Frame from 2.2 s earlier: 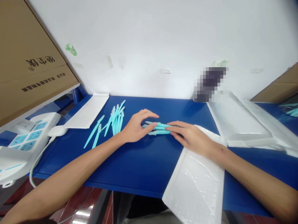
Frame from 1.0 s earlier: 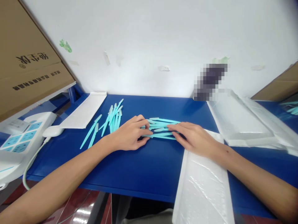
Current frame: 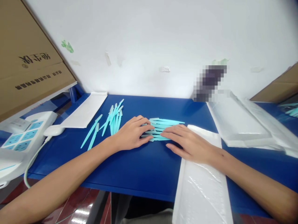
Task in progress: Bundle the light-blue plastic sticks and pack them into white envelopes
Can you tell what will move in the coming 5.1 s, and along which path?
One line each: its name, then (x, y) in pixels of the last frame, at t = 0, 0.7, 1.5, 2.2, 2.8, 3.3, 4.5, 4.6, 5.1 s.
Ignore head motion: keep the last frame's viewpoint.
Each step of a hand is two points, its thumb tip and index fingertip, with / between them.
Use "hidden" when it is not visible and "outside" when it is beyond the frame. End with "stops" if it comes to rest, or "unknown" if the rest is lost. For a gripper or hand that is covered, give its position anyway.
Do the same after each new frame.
light-blue plastic stick: hidden hidden hidden hidden (139, 114) (170, 119) hidden hidden hidden
left hand: (152, 136)/(153, 132) (151, 139)/(155, 134) (151, 135)/(155, 126) (117, 116)/(118, 117) (136, 113)/(139, 109) (154, 120)/(160, 118) (149, 132)/(150, 126) (149, 132)/(150, 127) (149, 137)/(149, 134)
right hand: (168, 145)/(160, 138) (167, 144)/(159, 133) (168, 143)/(160, 128) (168, 143)/(161, 127) (167, 145)/(159, 131) (167, 146)/(159, 131) (167, 147)/(158, 133) (167, 146)/(158, 132) (168, 147)/(158, 137)

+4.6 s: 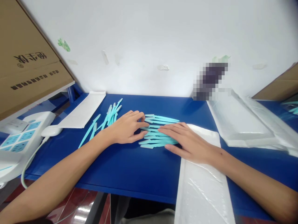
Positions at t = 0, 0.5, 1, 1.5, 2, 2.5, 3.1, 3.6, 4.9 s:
bundle of light-blue plastic sticks: (157, 132) (159, 131) (158, 131) (159, 130) (159, 129) (159, 129) (158, 129) (155, 118) (155, 117)
left hand: (148, 132)/(148, 127) (148, 137)/(148, 134) (148, 133)/(150, 129) (149, 139)/(152, 129) (149, 136)/(154, 126) (147, 130)/(152, 118) (150, 144)/(157, 115) (147, 131)/(148, 107) (180, 85)/(180, 102)
right hand: (166, 146)/(156, 132) (167, 147)/(157, 137) (166, 148)/(158, 138) (167, 148)/(159, 140) (166, 150)/(158, 142) (166, 145)/(159, 136) (163, 148)/(159, 116) (160, 127)/(159, 116) (137, 118)/(147, 122)

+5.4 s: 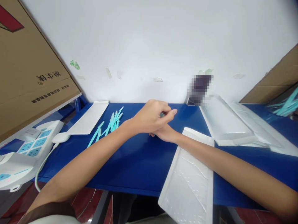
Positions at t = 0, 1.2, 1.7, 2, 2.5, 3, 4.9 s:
bundle of light-blue plastic sticks: (159, 119) hidden (208, 154) (203, 148) (193, 139) (175, 87) hidden
white padded envelope: (190, 174) (175, 171) (160, 170) (157, 169) (158, 161) (159, 132) (222, 119)
left hand: (176, 112)/(170, 123) (175, 180)/(167, 157) (156, 188)/(167, 157) (146, 183)/(162, 158) (159, 171)/(161, 138) (170, 137)/(169, 116) (106, 143)/(105, 136)

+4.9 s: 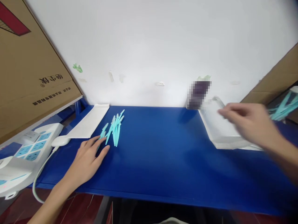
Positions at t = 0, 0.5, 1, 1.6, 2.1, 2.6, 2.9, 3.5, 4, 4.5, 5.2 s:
bundle of light-blue plastic sticks: (113, 128) (131, 121) (132, 121) (131, 122) (154, 135) (171, 132) (169, 133) (164, 131) (165, 131) (164, 131) (161, 131)
light-blue plastic stick: hidden (146, 142) (157, 136) hidden hidden hidden hidden hidden hidden hidden hidden
left hand: (109, 147)/(107, 139) (130, 118)/(133, 117) (120, 116)/(113, 120) (130, 128)/(128, 112) (154, 140)/(155, 129) (169, 135)/(168, 128) (168, 134)/(169, 122) (161, 135)/(166, 126) (159, 130)/(165, 122) (160, 131)/(161, 122) (153, 120)/(159, 117)
right hand: (227, 113)/(222, 118) (132, 117)/(133, 111) (156, 136)/(154, 137) (126, 118)/(131, 116) (164, 136)/(159, 137) (182, 132)/(173, 128) (176, 134)/(170, 130) (173, 137)/(164, 134) (175, 130)/(166, 127) (170, 134)/(165, 130) (168, 136)/(161, 128)

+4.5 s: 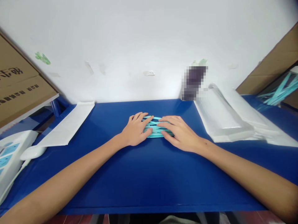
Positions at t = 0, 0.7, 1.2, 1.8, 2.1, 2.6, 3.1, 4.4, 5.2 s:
bundle of light-blue plastic sticks: (156, 128) (152, 129) (151, 127) (153, 126) (153, 127) (153, 129) (152, 129) (151, 131) (154, 133)
left hand: (152, 129)/(153, 118) (142, 117)/(150, 113) (141, 117)/(148, 113) (143, 135)/(147, 132) (145, 139)/(150, 134) (143, 134)/(147, 130) (139, 129)/(143, 126) (142, 132)/(146, 128) (143, 132)/(146, 124)
right hand: (162, 132)/(157, 128) (160, 134)/(152, 126) (161, 141)/(151, 130) (167, 138)/(156, 138) (165, 137)/(160, 136) (162, 145)/(154, 138) (162, 147)/(154, 141) (162, 144)/(155, 137) (161, 135)/(156, 122)

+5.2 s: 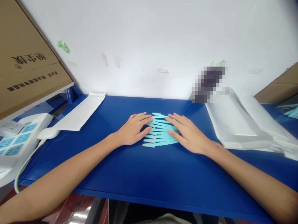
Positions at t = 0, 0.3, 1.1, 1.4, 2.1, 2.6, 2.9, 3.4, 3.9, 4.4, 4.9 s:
bundle of light-blue plastic sticks: (161, 131) (161, 132) (159, 133) (164, 141) (164, 114) (164, 115) (161, 115) (157, 114) (166, 109) (166, 111) (169, 113)
white padded envelope: (81, 112) (81, 112) (81, 112) (81, 112) (81, 112) (81, 112) (81, 112) (87, 109) (138, 116) (135, 114) (142, 118)
left hand: (151, 128)/(155, 121) (154, 137)/(159, 120) (157, 140)/(161, 128) (162, 143)/(163, 139) (193, 102)/(189, 109) (186, 87)/(182, 107) (174, 72)/(182, 93) (108, 95)/(98, 93) (154, 127)/(156, 109) (151, 120)/(155, 102) (161, 123)/(156, 112)
right hand: (169, 133)/(165, 119) (167, 143)/(163, 121) (170, 141)/(160, 129) (173, 143)/(167, 140) (144, 121)/(153, 121) (145, 117)/(156, 122) (146, 118)/(158, 122) (148, 121)/(160, 125) (171, 112)/(171, 115) (178, 111)/(176, 113) (176, 113)/(172, 113)

